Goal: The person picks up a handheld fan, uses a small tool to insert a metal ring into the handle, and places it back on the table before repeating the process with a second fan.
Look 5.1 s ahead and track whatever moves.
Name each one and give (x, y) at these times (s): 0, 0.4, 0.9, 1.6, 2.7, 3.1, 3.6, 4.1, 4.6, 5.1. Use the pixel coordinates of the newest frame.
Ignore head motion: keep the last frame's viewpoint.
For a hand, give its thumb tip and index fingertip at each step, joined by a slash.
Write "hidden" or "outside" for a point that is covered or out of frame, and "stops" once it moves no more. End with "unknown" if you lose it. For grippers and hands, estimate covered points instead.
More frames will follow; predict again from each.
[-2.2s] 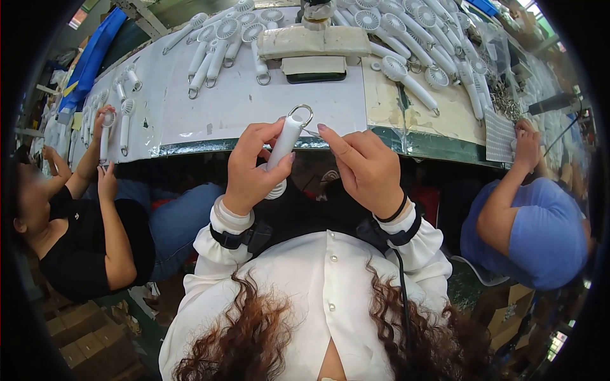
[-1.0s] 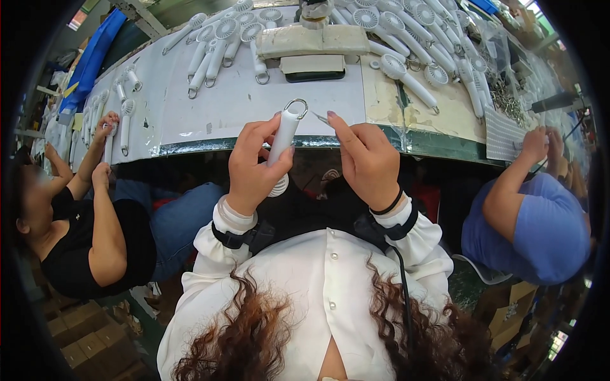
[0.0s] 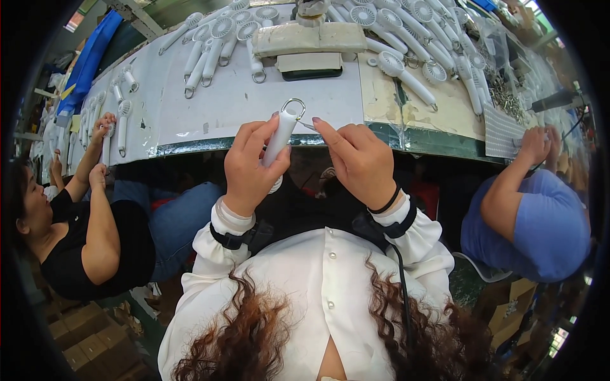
white handheld fan with metal ring: (278, 143) (279, 144) (277, 160) (276, 89) (302, 88) (307, 78) (302, 86) (289, 95) (313, 136) (321, 136)
slim metal utility knife: (315, 130) (317, 129) (330, 99) (337, 76) (349, 78) (347, 77) (347, 78) (346, 77) (345, 78) (364, 76)
left hand: (284, 149)/(277, 118) (284, 149)/(280, 119) (276, 144)/(291, 120) (288, 93)/(288, 88) (300, 104)/(291, 90) (307, 96)/(301, 88) (309, 105)/(298, 90) (309, 112)/(304, 97) (323, 128)/(326, 111) (317, 126)/(327, 106)
right hand: (336, 143)/(318, 123) (340, 141)/(323, 120) (322, 118)/(315, 112) (330, 85)/(327, 71) (337, 87)/(334, 75) (337, 86)/(334, 75) (335, 86)/(332, 74) (335, 86)/(332, 74) (331, 89)/(335, 88) (341, 82)/(341, 80)

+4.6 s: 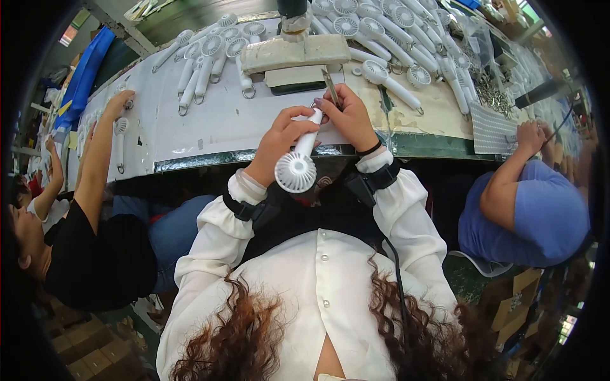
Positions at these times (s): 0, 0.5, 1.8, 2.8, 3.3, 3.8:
white handheld fan with metal ring: (304, 148) (311, 147) (274, 151) (271, 152) hidden hidden
slim metal utility knife: (332, 90) (349, 87) (304, 132) stops
left hand: (312, 140)/(315, 123) (306, 138)/(316, 118) (276, 161)/(275, 133) (275, 159)/(272, 132) unknown
right hand: (319, 101)/(323, 100) (328, 94)/(328, 92) (322, 144)/(305, 127) stops

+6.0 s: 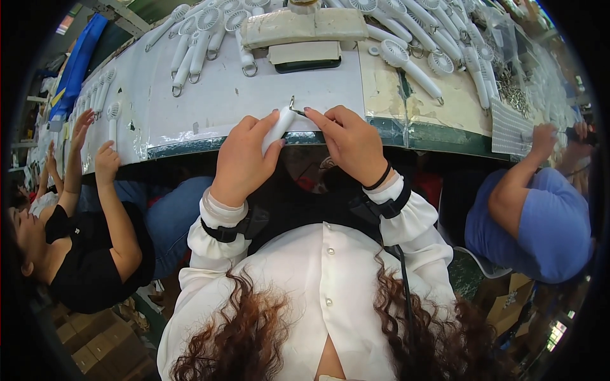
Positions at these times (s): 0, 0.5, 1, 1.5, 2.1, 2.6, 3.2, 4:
white handheld fan with metal ring: (274, 135) (273, 135) (273, 134) (274, 134) (274, 133) (273, 137) (282, 157) (263, 91)
slim metal utility knife: (309, 115) (309, 116) (310, 116) (309, 117) (309, 116) (307, 117) (326, 101) (322, 73)
right hand: (329, 130)/(307, 111) (330, 130)/(308, 112) (330, 131)/(311, 113) (329, 131)/(309, 113) (329, 129)/(308, 111) (330, 133)/(308, 113) (313, 118)/(305, 100) (310, 83)/(303, 72)

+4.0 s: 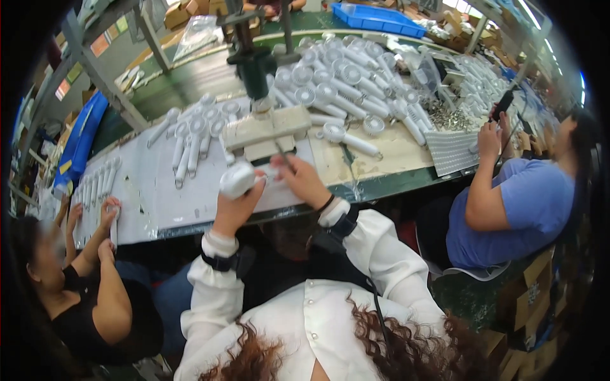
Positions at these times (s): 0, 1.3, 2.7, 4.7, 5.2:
white handheld fan with metal ring: (244, 179) (252, 179) (255, 170) (255, 171) (257, 175)
slim metal utility knife: (285, 159) (305, 152) (305, 151) hidden hidden
left hand: (259, 182)/(259, 177) (270, 193)/(262, 180) (273, 183)/(260, 182) (274, 185)/(259, 184) (276, 195)/(250, 194)
right hand: (278, 168)/(272, 161) (295, 161)/(288, 155) (295, 162)/(289, 155) unknown

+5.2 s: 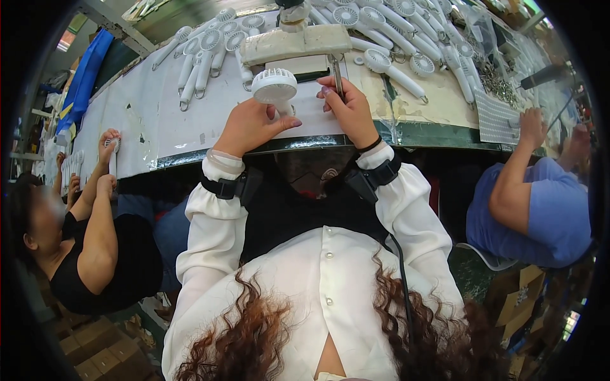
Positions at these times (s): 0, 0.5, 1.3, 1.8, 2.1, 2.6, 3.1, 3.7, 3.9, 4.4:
white handheld fan with metal ring: (279, 98) (280, 98) (153, 95) (129, 99) (124, 97) stops
slim metal utility knife: hidden (338, 79) (342, 81) (342, 83) (338, 88) (337, 84) (330, 84) (327, 86) (309, 92) (314, 84)
white handheld fan with metal ring: (243, 62) (243, 62) (243, 62) (243, 62) (243, 62) (243, 62) (227, 59) (243, 68) (241, 85) (266, 98)
left hand: (299, 124)/(267, 120) (289, 132)/(261, 119) (162, 108)/(155, 107) (140, 102)/(129, 100) (177, 80)/(168, 71) (255, 78)/(233, 60) (230, 80)/(227, 80) (258, 81)/(265, 73) (270, 82)/(269, 74) (281, 107)/(274, 89)

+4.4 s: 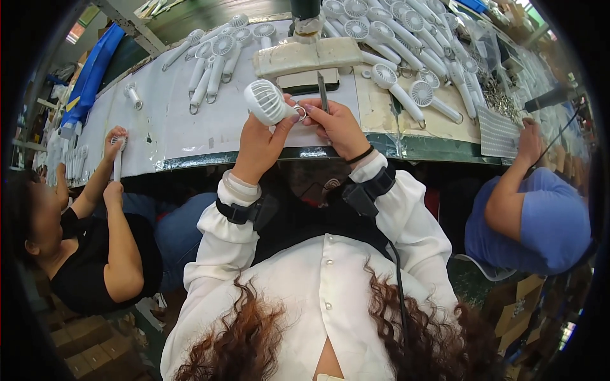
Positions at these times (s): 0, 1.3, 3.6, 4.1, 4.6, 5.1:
slim metal utility knife: (323, 95) (339, 92) (340, 93) (346, 95) stops
white handheld fan with metal ring: (276, 107) (280, 104) (294, 103) (295, 104) (251, 94) (149, 96)
left hand: (292, 117)/(285, 98) (303, 119)/(294, 110) (298, 139)/(277, 115) (302, 139)/(278, 115) (269, 109)/(253, 92) (154, 96)/(151, 89)
right hand: (310, 107)/(302, 105) (326, 100)/(320, 93) (326, 103)/(320, 95) unknown

